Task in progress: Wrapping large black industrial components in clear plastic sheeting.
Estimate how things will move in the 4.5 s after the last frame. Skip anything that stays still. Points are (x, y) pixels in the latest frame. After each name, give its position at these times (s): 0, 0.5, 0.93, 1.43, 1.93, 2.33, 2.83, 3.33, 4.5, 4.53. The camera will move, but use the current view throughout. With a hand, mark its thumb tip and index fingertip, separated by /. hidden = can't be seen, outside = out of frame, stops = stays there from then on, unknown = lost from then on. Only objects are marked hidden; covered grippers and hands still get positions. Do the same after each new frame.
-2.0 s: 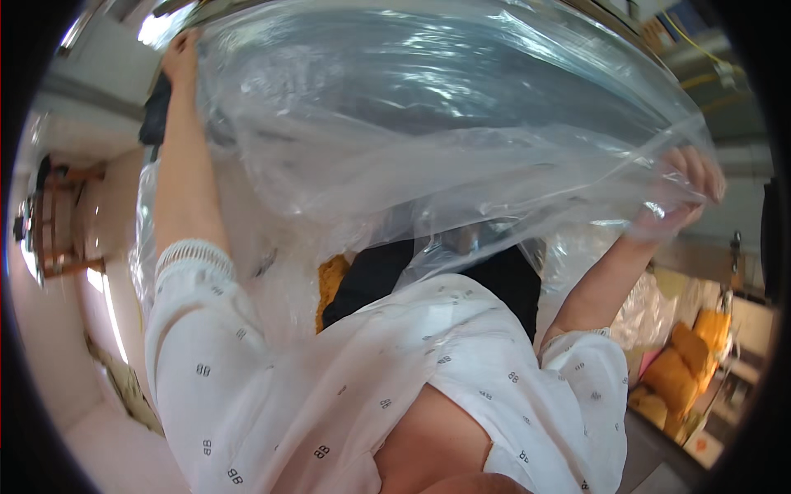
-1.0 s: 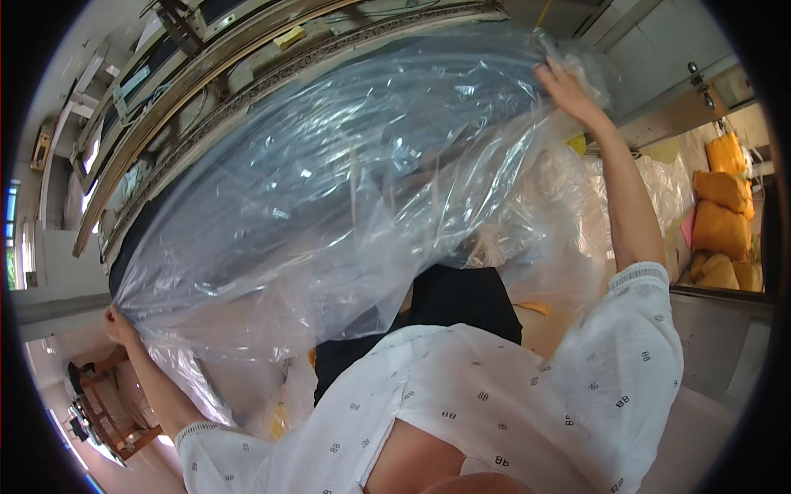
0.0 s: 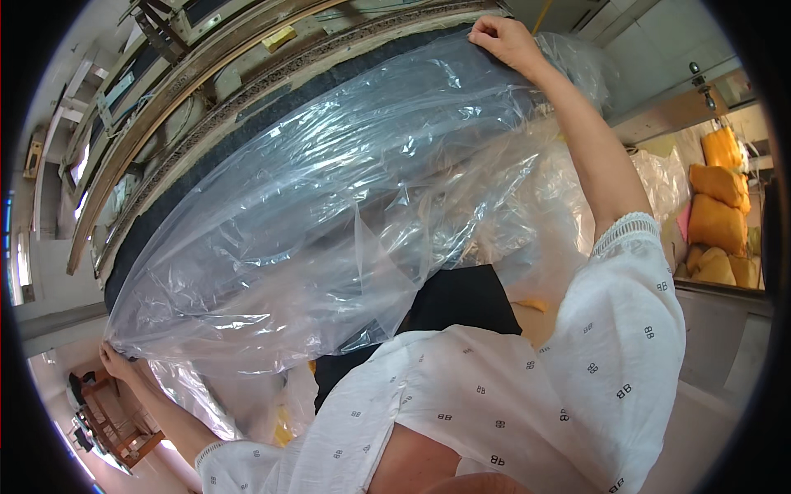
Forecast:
large clear plastic sheet: (346, 204) (341, 230) (298, 219) (300, 207) (296, 200) (293, 202) (339, 197) (397, 166) (323, 244) (323, 245)
left hand: (101, 346)/(102, 346) (135, 411)/(133, 405) (91, 310)/(92, 309) (95, 266)/(95, 267) (99, 275)/(103, 269) (97, 276)/(99, 278) (107, 287)/(97, 283) (246, 153)/(238, 155) (178, 363)/(174, 361) (183, 367)/(176, 365)
right hand: (472, 36)/(477, 36) (459, 28)/(457, 23) outside outside outside outside (545, 174)/(549, 166) (561, 112)/(546, 109) (412, 119)/(407, 79) (412, 113)/(406, 78)

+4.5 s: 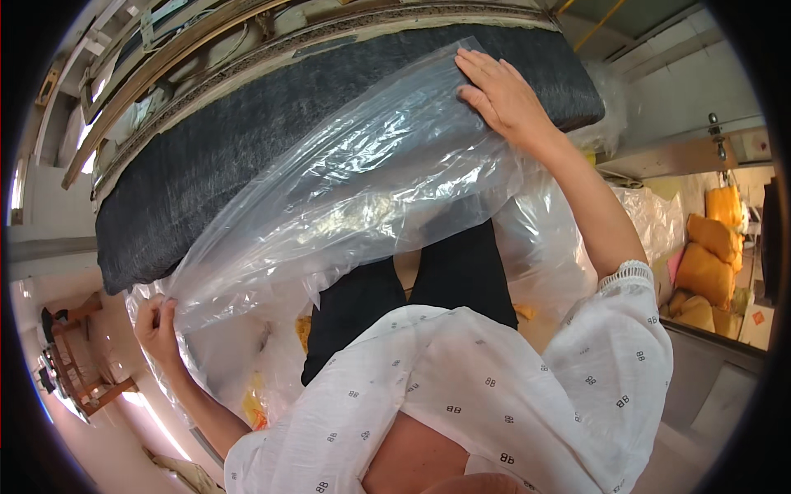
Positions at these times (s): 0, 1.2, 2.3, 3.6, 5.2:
large clear plastic sheet: (358, 191) (325, 150) (339, 162) (457, 201) (377, 139)
left hand: (170, 302)/(164, 299) (141, 127)/(142, 134) (142, 196)/(131, 188) (554, 82)/(548, 75) (360, 24)/(339, 34)
right hand: (467, 90)/(467, 59) (473, 4)/(484, 2) (489, 37)/(488, 36) (572, 91)/(567, 62) (469, 4)/(488, 4)

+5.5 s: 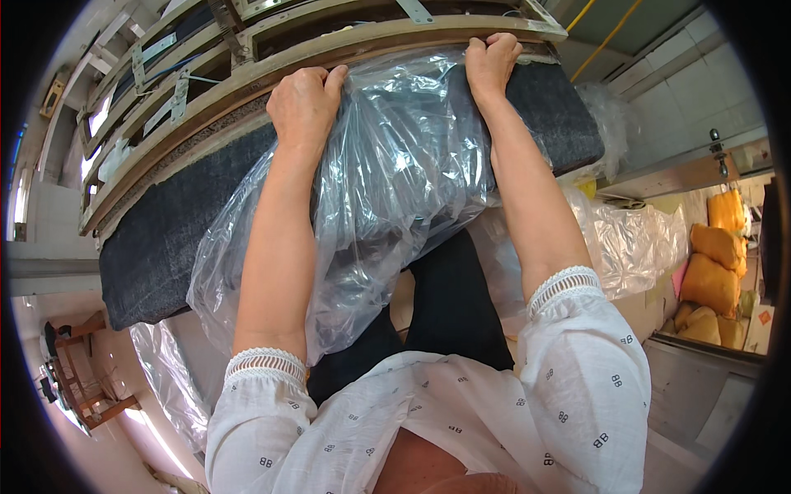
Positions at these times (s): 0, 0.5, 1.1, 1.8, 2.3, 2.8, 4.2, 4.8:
large clear plastic sheet: (371, 191) (363, 198) (349, 235) (319, 297) (327, 368) (235, 216) (380, 191) (355, 205)
left hand: (344, 71)/(323, 87) (319, 85)/(315, 91) (313, 185)/(297, 165) (145, 332)/(147, 307) (477, 281)/(501, 238) unknown
right hand: (473, 37)/(493, 41) (463, 83)/(469, 84) (484, 108)/(486, 108) (506, 166)/(503, 163) (510, 274)/(511, 251) (527, 237)/(522, 224) (576, 133)/(591, 127) (574, 97)/(578, 88)

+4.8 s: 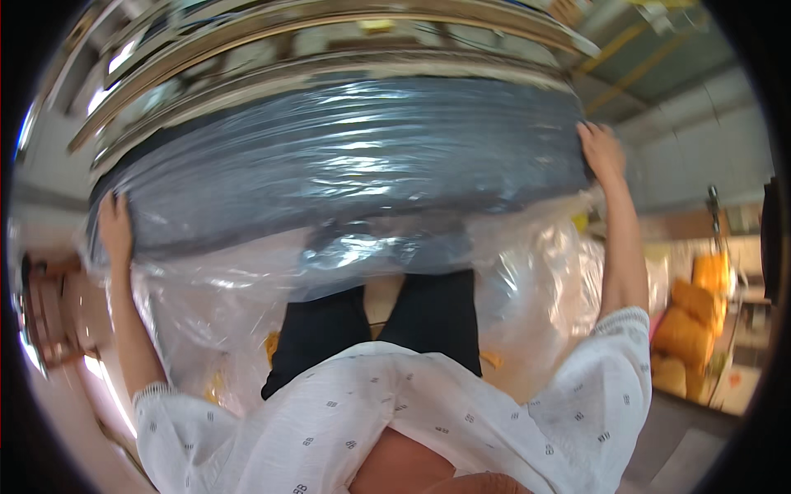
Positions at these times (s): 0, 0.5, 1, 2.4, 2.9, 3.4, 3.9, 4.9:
large clear plastic sheet: (352, 185) (325, 188) stops
small yellow block: (376, 23) (375, 23) (371, 31) (324, 48) (117, 133) (242, 66) (458, 43) (379, 30)
right hand: (577, 122)/(583, 116) (385, 31)/(389, 25) (384, 39)/(387, 28) (338, 52)/(343, 43) (126, 135)/(126, 126) (117, 144)/(116, 138) (463, 52)/(466, 46) (389, 35)/(398, 28)

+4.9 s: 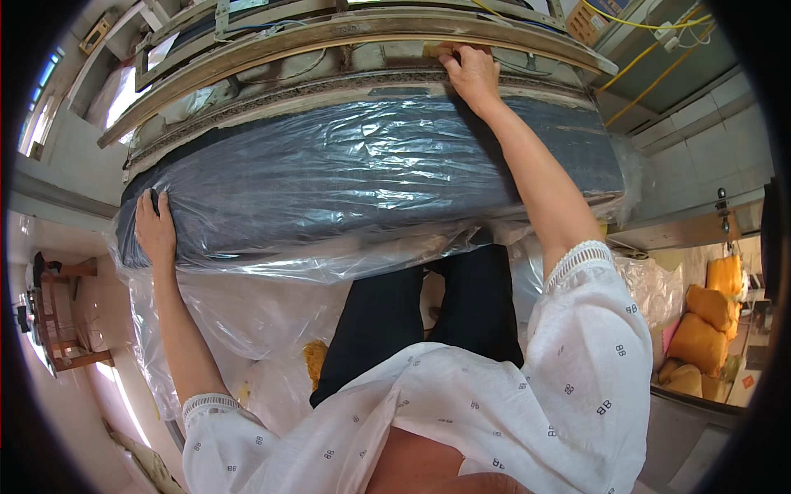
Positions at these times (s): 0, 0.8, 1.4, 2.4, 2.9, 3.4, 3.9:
small yellow block: (436, 51) (425, 48) (415, 46) (415, 46) (415, 46) (415, 46) hidden
large clear plastic sheet: hidden (573, 297) (550, 294) (544, 302) (567, 318) (614, 348) (592, 312)
left hand: (161, 195)/(146, 191) (147, 173)/(133, 169) (371, 137)/(352, 153) (414, 82)/(385, 90) (413, 78)/(391, 83) (574, 346)/(577, 337) (506, 184)/(496, 170)
right hand: (446, 57)/(453, 51) (562, 292)/(563, 286) (548, 265)/(546, 275) (542, 305)/(541, 309) (605, 339)/(604, 333) (612, 337)/(624, 326) (604, 367)/(596, 354)

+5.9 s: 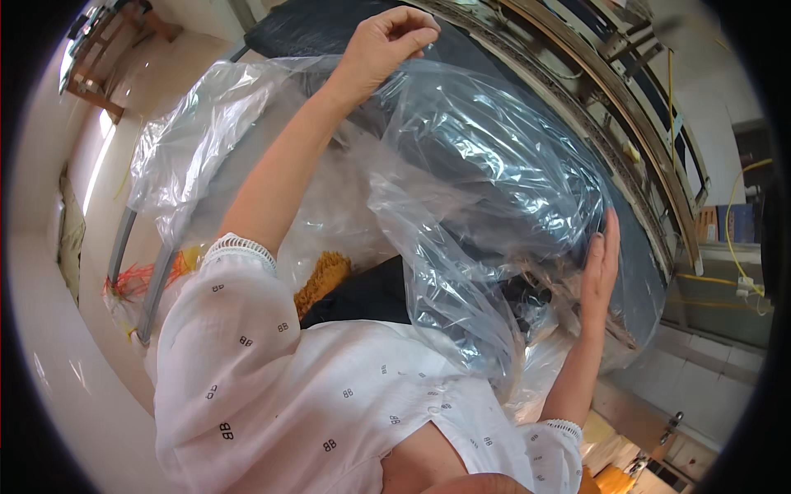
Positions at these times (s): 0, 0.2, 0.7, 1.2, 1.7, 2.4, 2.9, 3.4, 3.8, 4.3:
large clear plastic sheet: (476, 198) (475, 201) (461, 212) (508, 231) (481, 218) (453, 191) (460, 208) (459, 213) (467, 200) (515, 271)
left hand: (434, 37)/(436, 34) (382, 84)/(381, 80) (315, 79)/(313, 74) outside outside outside outside outside outside outside
right hand: (597, 239)/(607, 213) (622, 259)/(636, 248) (635, 267)/(648, 259) (637, 300)/(648, 294) (657, 326)/(658, 320) (450, 99)/(460, 94) (502, 194)/(505, 187) (496, 148)/(508, 138) (549, 158)/(539, 163) (575, 414)/(574, 411)

